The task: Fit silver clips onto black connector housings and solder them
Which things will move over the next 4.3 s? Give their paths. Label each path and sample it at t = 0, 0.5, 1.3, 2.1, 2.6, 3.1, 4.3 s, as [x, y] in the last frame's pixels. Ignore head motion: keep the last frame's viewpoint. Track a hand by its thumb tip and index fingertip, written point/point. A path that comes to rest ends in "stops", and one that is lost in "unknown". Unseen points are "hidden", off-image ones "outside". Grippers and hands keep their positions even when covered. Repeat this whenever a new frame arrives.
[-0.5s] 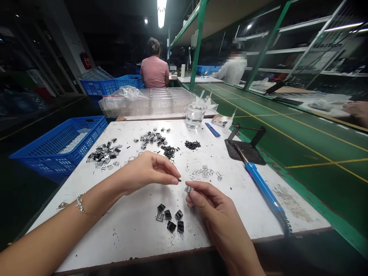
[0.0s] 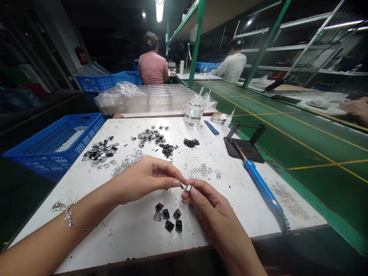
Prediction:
blue soldering iron: [254, 172] [254, 172] [254, 172] [254, 172] [254, 172] [281, 192] [250, 222]
small silver and black connector housing: [188, 188] [189, 196] [193, 194] [187, 181] [180, 172] [175, 168] [176, 172]
left hand: [182, 183]/[187, 184] [185, 189]/[188, 189] [192, 192]/[192, 192] [192, 183]/[186, 186] [180, 175]/[178, 177] [173, 169]/[171, 173] [174, 172]/[176, 172]
right hand: [191, 188]/[185, 182] [192, 192]/[194, 190] [195, 185]/[197, 193] [202, 188]/[189, 183] [269, 182]/[260, 161] [275, 197]/[281, 183] [249, 211]/[253, 227]

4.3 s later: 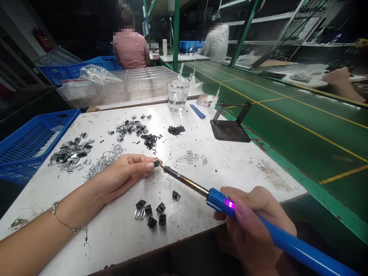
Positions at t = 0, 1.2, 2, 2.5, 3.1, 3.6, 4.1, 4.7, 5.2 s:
blue soldering iron: [233, 209] hidden [243, 156] stops
small silver and black connector housing: [156, 163] [159, 170] [191, 189] [200, 184] [204, 179] [199, 183] [198, 186] [200, 189] [205, 195]
tiny black pin: hidden hidden hidden hidden [200, 167] [196, 180] hidden hidden hidden
left hand: [155, 164]/[157, 163] [159, 173]/[157, 176] [193, 179]/[188, 181] [175, 131]/[174, 127] [201, 162]/[198, 165] [197, 184]/[192, 186] [195, 182]/[191, 188] [199, 185]/[194, 186] [197, 195]/[209, 200]

